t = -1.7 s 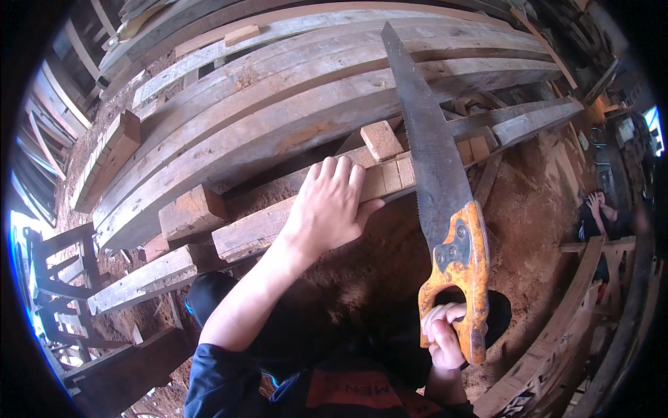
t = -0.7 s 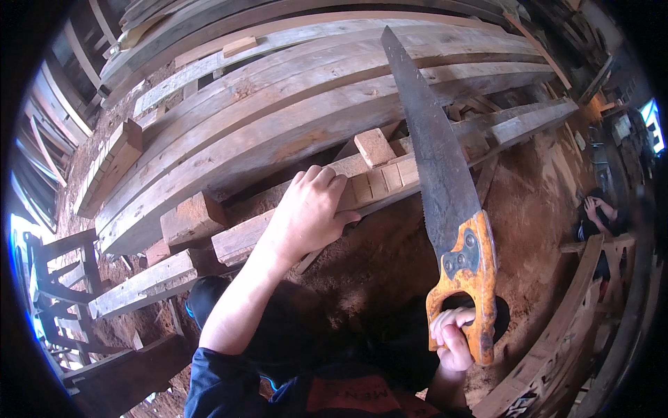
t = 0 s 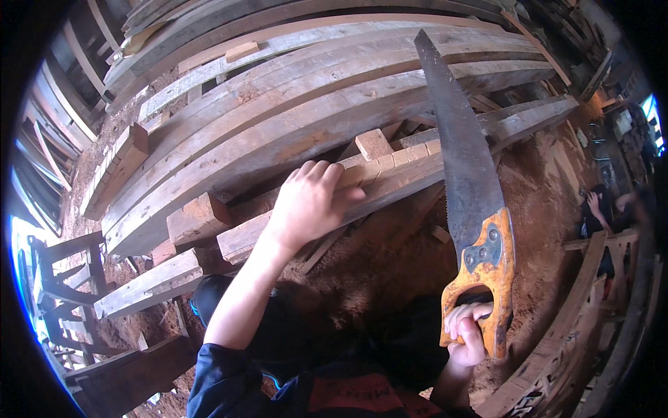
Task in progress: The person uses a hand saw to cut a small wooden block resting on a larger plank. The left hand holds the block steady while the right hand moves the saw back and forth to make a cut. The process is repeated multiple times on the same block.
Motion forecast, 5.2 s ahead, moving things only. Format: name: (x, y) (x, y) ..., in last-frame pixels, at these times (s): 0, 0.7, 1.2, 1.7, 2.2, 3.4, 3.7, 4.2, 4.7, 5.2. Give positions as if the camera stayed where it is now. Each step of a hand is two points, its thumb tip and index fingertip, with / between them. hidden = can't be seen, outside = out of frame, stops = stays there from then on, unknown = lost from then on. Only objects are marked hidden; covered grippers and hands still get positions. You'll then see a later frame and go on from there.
hand saw with orange handle: (475, 202) (478, 205) (478, 206) (485, 208) (488, 208) (458, 202) (432, 194) (427, 193) (404, 194) (417, 193)
small wooden block with saw cuts: (360, 173) (358, 174) (355, 169) (364, 175) (365, 173) (380, 169) (380, 169) (377, 170) stops
left hand: (357, 195)/(340, 172) (350, 203)/(337, 159) (345, 193)/(331, 160) (350, 195)/(335, 171) (355, 196)/(336, 181) (393, 191)/(357, 159) (402, 208)/(359, 161) (393, 192)/(359, 164) (384, 189)/(354, 164) (383, 188)/(357, 165)
right hand: (463, 322)/(471, 316) (461, 324)/(469, 314) (462, 324)/(470, 317) (467, 325)/(473, 317) (467, 325)/(475, 317) (444, 323)/(454, 318) (428, 317)/(436, 310) (426, 314)/(432, 313) (389, 312)/(398, 308) (408, 312)/(418, 307)

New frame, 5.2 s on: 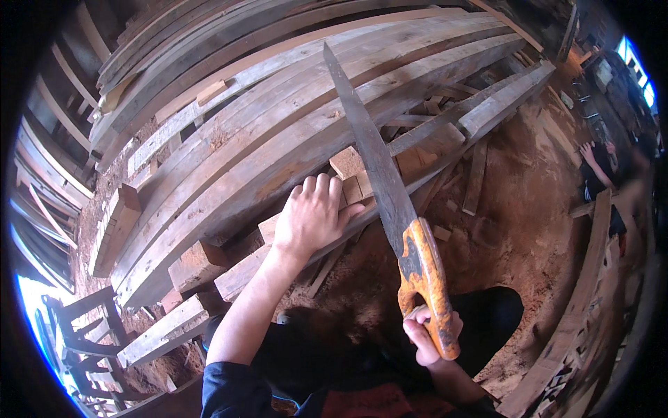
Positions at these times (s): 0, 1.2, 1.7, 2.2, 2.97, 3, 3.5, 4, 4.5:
hand saw with orange handle: (395, 206) (396, 202) (368, 164) (394, 211) (396, 215) (384, 194) (403, 222) (420, 205) (393, 206)
small wooden block with saw cuts: (349, 191) (352, 192) (351, 190) (351, 192) (356, 197) (354, 202) (349, 193) (342, 206) (341, 206)
left hand: (360, 207)/(331, 189) (361, 208)/(338, 194) (360, 207)/(334, 190) (356, 203)/(332, 189) (361, 214)/(337, 196) (363, 216)/(338, 198) (357, 203)/(330, 186) (349, 222)/(320, 205) (350, 221)/(321, 207)
right hand: (406, 324)/(414, 318) (399, 315)/(410, 313) (378, 269)/(386, 272) (392, 324)/(408, 323) (396, 318)/(409, 316) (396, 307)/(407, 306) (412, 347)/(425, 336) (422, 349)/(439, 335) (405, 337)/(422, 327)

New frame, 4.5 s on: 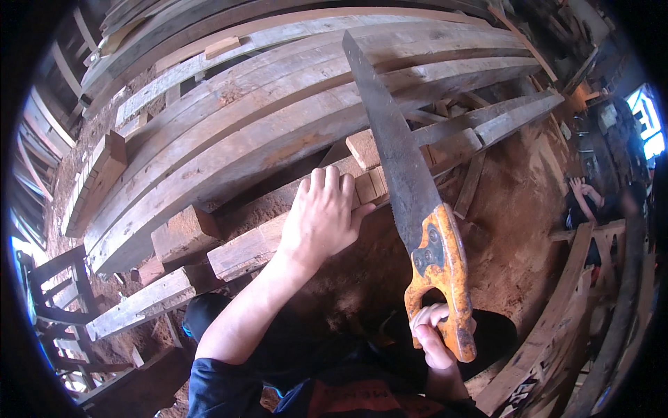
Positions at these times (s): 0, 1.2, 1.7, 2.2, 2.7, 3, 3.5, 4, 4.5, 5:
hand saw with orange handle: (414, 199) (405, 201) (407, 198) (403, 205) (407, 182) (414, 216) (399, 180) (414, 227) (417, 227) (410, 231)
left hand: (369, 206)/(340, 187) (370, 205)/(342, 187) (369, 205)/(340, 186) (383, 212)/(339, 183) (377, 203)/(343, 181) (373, 209)/(340, 186) (372, 207)/(344, 183) (369, 205)/(342, 182) (367, 204)/(343, 185) (378, 222)/(333, 169)
right hand: (410, 331)/(429, 322) (409, 327)/(419, 319) (422, 329)/(425, 315) (412, 359)/(424, 319) (416, 307)/(423, 302) (415, 334)/(427, 329) (407, 294)/(414, 293) (413, 342)/(425, 334) (417, 356)/(430, 346) (414, 355)/(425, 344)

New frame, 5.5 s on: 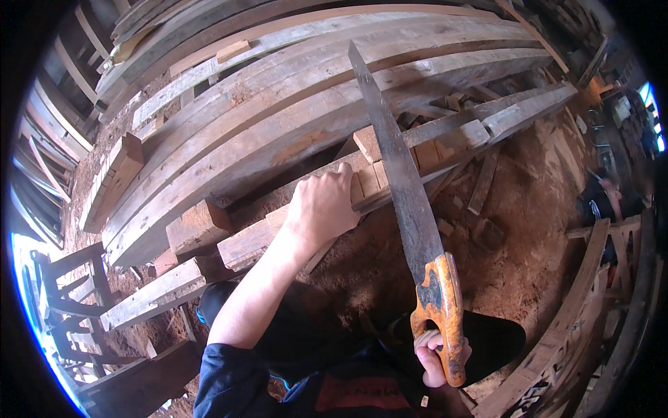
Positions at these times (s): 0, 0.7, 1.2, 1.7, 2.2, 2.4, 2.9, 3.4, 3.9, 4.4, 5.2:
hand saw with orange handle: (417, 223) (422, 223) (424, 215) (403, 182) (419, 224) (426, 214) (422, 230) (418, 203) (429, 225) (426, 227) (453, 176)
small wooden block with saw cuts: (365, 182) (369, 186) (372, 181) (372, 180) (372, 181) (362, 166) (374, 182) (379, 188) (367, 174) (370, 172) (379, 179)
left hand: (358, 216)/(338, 174) (343, 205)/(337, 184) (387, 207)/(349, 175) (383, 199)/(352, 181) (380, 195)/(350, 180) (371, 185)/(345, 173) (383, 202)/(351, 180) (384, 207)/(358, 183) (371, 193)/(349, 175) (374, 191)/(351, 176) (380, 196)/(358, 179)
right hand: (419, 351)/(433, 341) (411, 347)/(422, 343) (423, 344)/(433, 339) (402, 302)/(413, 301) (409, 351)/(423, 346) (434, 336)/(443, 332) (411, 360)/(421, 354) (402, 324)/(419, 319) (433, 350)/(445, 345) (419, 353)/(435, 349) (443, 307)/(455, 304)

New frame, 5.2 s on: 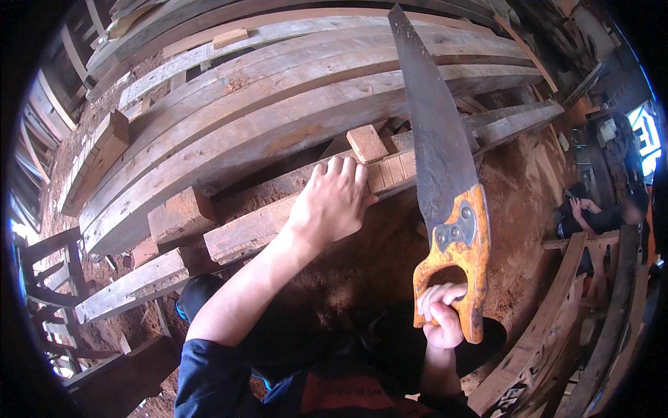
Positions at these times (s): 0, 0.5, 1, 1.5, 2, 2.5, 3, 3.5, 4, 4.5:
hand saw with orange handle: (448, 180) (417, 159) (411, 159) (419, 223) (422, 225) (416, 229) (414, 232) (421, 236) (409, 231) (415, 226)
left hand: (373, 195)/(353, 177) (374, 196)/(353, 177) (379, 196)/(353, 177) (378, 204)/(353, 180) (377, 203)/(355, 180) (376, 202)/(355, 184) (374, 202)/(354, 181) (376, 201)/(358, 178) (369, 205)/(353, 175) (380, 209)/(350, 166)
right hand: (433, 306)/(445, 302) (416, 278)/(418, 276) (417, 270)/(421, 271) (409, 350)/(421, 348) (410, 356)/(426, 351) (405, 363)/(419, 359) (407, 350)/(422, 347) (407, 360)/(424, 356) (399, 353)/(414, 350) (403, 353)/(417, 350)

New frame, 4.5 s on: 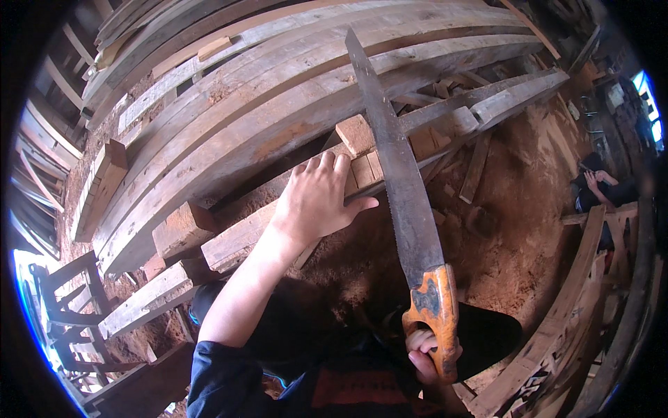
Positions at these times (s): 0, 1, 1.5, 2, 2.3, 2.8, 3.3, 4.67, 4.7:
hand saw with orange handle: (413, 217) (481, 183) (446, 187) (441, 186) (442, 186) (442, 187) (446, 186) (408, 186) (408, 187)
left hand: (373, 203)/(337, 162) (360, 193)/(340, 165) (347, 170)/(341, 161) (335, 178)/(324, 173) (334, 176)/(328, 168) (360, 205)/(336, 159) (370, 200)/(340, 159) (369, 199)/(340, 168) (369, 199)/(340, 168)
right hand: (407, 351)/(421, 348) (446, 342)/(463, 337) (433, 319)/(448, 313) (426, 319)/(443, 312) (427, 319)/(443, 311) (427, 319)/(444, 311) (437, 321)/(453, 312) (416, 318)/(424, 311) (414, 319)/(422, 312)

